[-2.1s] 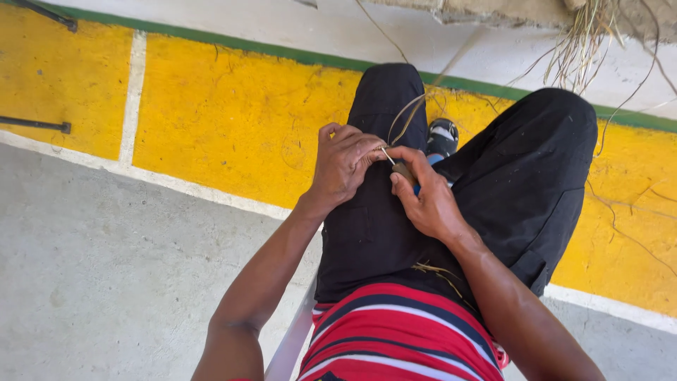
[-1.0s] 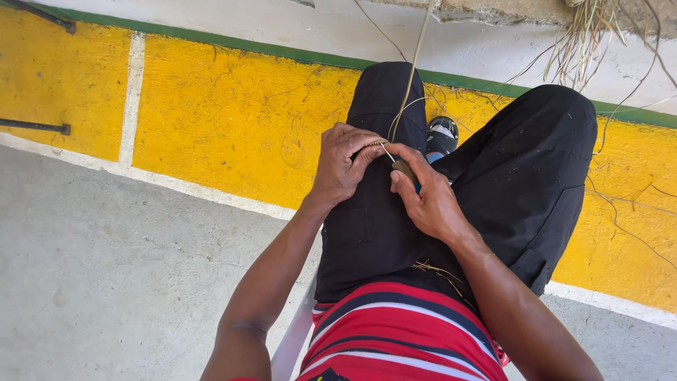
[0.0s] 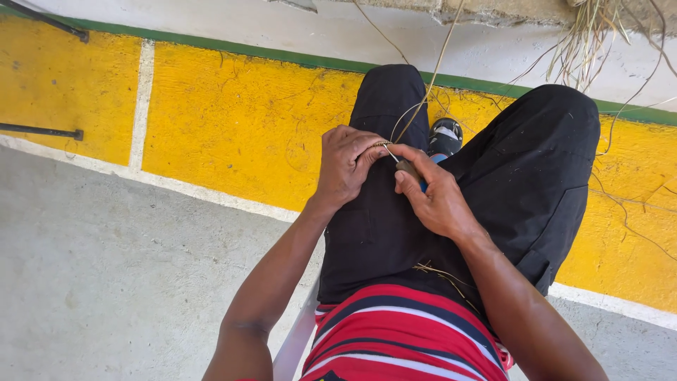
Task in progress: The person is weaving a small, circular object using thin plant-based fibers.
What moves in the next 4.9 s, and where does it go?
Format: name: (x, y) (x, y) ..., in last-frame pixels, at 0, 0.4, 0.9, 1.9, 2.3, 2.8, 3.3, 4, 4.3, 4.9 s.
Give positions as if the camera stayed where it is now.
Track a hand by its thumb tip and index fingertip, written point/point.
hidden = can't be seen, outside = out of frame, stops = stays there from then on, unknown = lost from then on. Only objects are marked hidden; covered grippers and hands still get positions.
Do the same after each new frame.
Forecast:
small round woven fiber disc: (380, 145) (380, 149) (380, 149) (380, 144) (381, 147) (392, 147) (405, 175) (409, 171) (391, 157) (375, 149)
awl with blue and brown handle: (406, 168) (401, 167) (405, 173) (405, 167) (404, 164) (425, 157) (438, 167) (441, 164) (429, 158) (390, 173)
thin tan weaving fiber strand: (406, 112) (407, 114) (407, 117) (404, 112) (406, 115) (416, 132) (412, 137) (408, 135) (403, 117) (396, 97)
left hand: (386, 153)/(385, 142) (385, 156)/(384, 146) (387, 156)/(385, 145) (385, 150)/(383, 141) (389, 156)/(385, 144) (392, 153)/(388, 134) (393, 182)/(396, 161) (392, 175)/(390, 157) (389, 163)/(391, 155) (375, 157)/(374, 144)
right hand: (397, 174)/(392, 146) (397, 172)/(393, 150) (397, 178)/(391, 150) (398, 173)/(392, 147) (401, 169)/(394, 149) (405, 155)/(410, 151) (422, 170)/(420, 170) (425, 169)/(421, 167) (407, 167)/(410, 153) (391, 178)/(385, 159)

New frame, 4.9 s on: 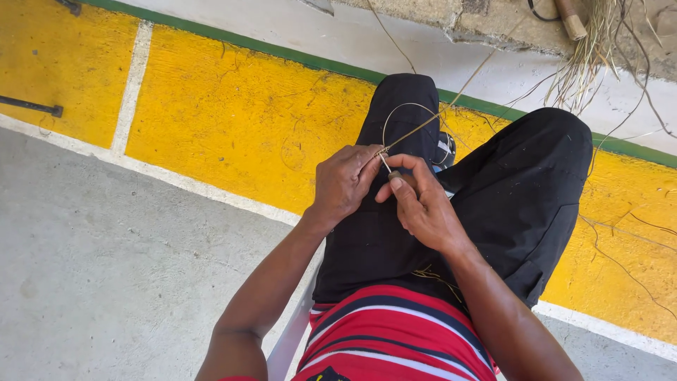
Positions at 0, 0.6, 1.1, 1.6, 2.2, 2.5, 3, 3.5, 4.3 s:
small round woven fiber disc: (381, 152) (382, 157) (381, 158) (391, 149) (399, 144) (378, 152) (380, 148) (379, 153) (385, 144)
awl with blue and brown handle: (396, 177) (395, 184) (397, 182) (395, 275) (406, 276) stops
thin tan weaving fiber strand: (406, 104) (408, 107) (413, 109) (434, 124) (439, 113) (412, 112) (409, 105) (400, 85) (432, 103)
left hand: (380, 160)/(380, 148) (382, 165)/(382, 152) (380, 169)/(382, 153) (388, 148)/(394, 142) (381, 162)/(385, 149) (363, 153)/(370, 144) (371, 152)/(374, 143) (363, 153)/(376, 151) (380, 148)/(384, 141)
right hand: (395, 183)/(389, 164) (397, 184)/(389, 166) (399, 179)/(390, 167) (403, 270)/(400, 255) (407, 151)/(413, 146) (384, 157)/(389, 150) (384, 156)/(386, 147) (388, 158)/(385, 149) (390, 123)/(390, 122)

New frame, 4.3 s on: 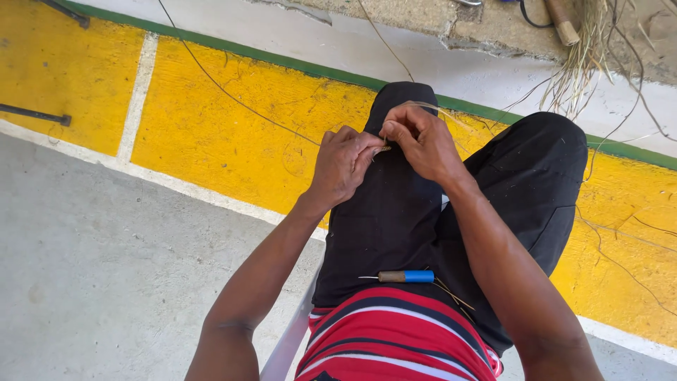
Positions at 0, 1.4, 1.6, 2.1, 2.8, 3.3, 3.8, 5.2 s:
small round woven fiber disc: (382, 147) (384, 138) (393, 150) (407, 165) (406, 162) (410, 162) (409, 178) (401, 168)
thin tan weaving fiber strand: (427, 106) (407, 204) (441, 104) (447, 79) (449, 93) (454, 100) (409, 126) (428, 116)
left hand: (377, 151)/(380, 144) (377, 128)/(385, 125) (386, 137)/(394, 133) (401, 154)/(409, 146) (404, 154)/(412, 144) (407, 153)/(416, 140) (397, 165)/(408, 156) (390, 156)/(399, 150)
right hand: (386, 126)/(386, 125) (434, 259)/(427, 255) (460, 187)/(457, 185) (422, 159)/(426, 150) (419, 157)/(423, 151) (418, 157)/(423, 151) (414, 164)/(408, 157) (465, 132)/(451, 120)

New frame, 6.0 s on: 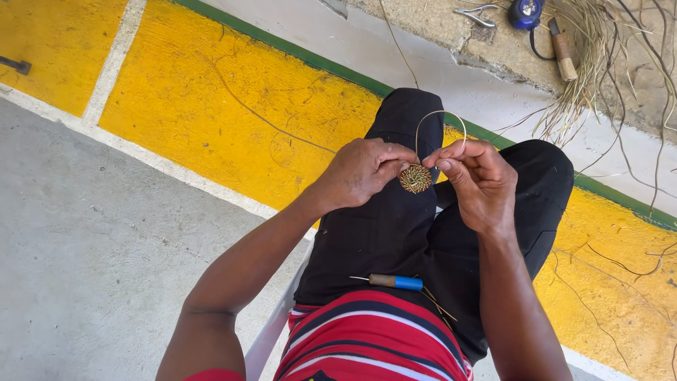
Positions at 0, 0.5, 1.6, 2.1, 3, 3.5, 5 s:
small round woven fiber disc: (415, 178) (411, 176) (383, 153) (382, 150) (384, 161) (387, 155) (387, 153)
thin tan weaving fiber strand: (441, 111) (440, 113) (390, 183) (406, 169) (401, 118) (389, 107) (437, 205)
left hand: (405, 168)/(416, 161) (402, 165)/(411, 159) (373, 157)/(385, 147) (376, 151)/(381, 146) (375, 160)/(384, 147) stops
right hand: (442, 164)/(446, 152) (440, 164)/(447, 155) (388, 163)/(389, 157) (388, 162)/(393, 154) (395, 118)/(396, 94) (385, 108)/(374, 106) (400, 151)/(399, 135)

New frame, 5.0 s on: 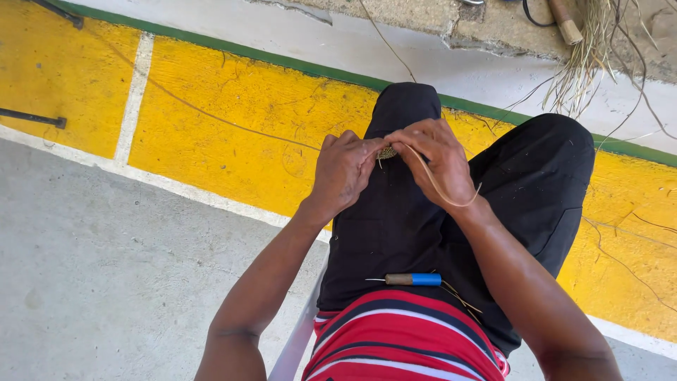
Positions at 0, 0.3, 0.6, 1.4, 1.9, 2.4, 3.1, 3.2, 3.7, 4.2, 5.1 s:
thin tan weaving fiber strand: (442, 196) (418, 122) (405, 120) (409, 120) (413, 120) (414, 114) (409, 123) (406, 126) (406, 182) (384, 199) (343, 53)
left hand: (375, 157)/(386, 144) (378, 157)/(388, 142) (378, 157)/(388, 142) (381, 156)/(390, 140) (382, 155)/(391, 140) (381, 154)/(391, 139) (381, 157)/(390, 142) (380, 157)/(387, 142) (378, 162)/(390, 151) stops
right hand: (397, 147)/(393, 132) (439, 144)/(433, 132) (408, 167)/(414, 154) (398, 162)/(400, 155) (397, 156)/(398, 148) (396, 156)/(398, 150) (392, 159)/(395, 152) (392, 159)/(394, 152) (400, 145)/(394, 139) (385, 156)/(381, 155) (342, 57)/(349, 64)

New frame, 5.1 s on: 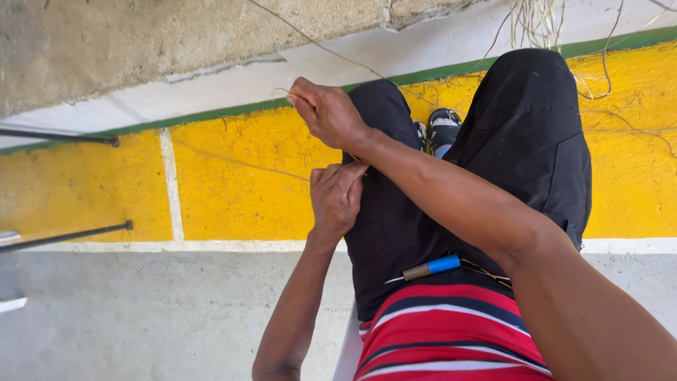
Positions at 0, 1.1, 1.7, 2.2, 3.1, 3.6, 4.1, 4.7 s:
small round woven fiber disc: (360, 166) (350, 176) (354, 178) (350, 174) (361, 176) (370, 178) (366, 179) (361, 180)
thin tan weaving fiber strand: (290, 94) (363, 117) (354, 109) (356, 100) (346, 123) (358, 118) (357, 123) (357, 133)
left hand: (359, 175)/(365, 164) (343, 184)/(341, 175) (341, 188)/(352, 178) (343, 175)/(344, 169) (351, 173)/(358, 162) (358, 177)/(363, 163) (358, 177)/(360, 163) (355, 179)/(357, 164)
right hand: (290, 98)/(300, 100) (365, 177)/(360, 168) (365, 176)/(360, 169) (360, 172)/(359, 164) (374, 169)/(371, 155) (378, 162)/(376, 154) (374, 168)/(373, 159) (365, 174)/(362, 169)

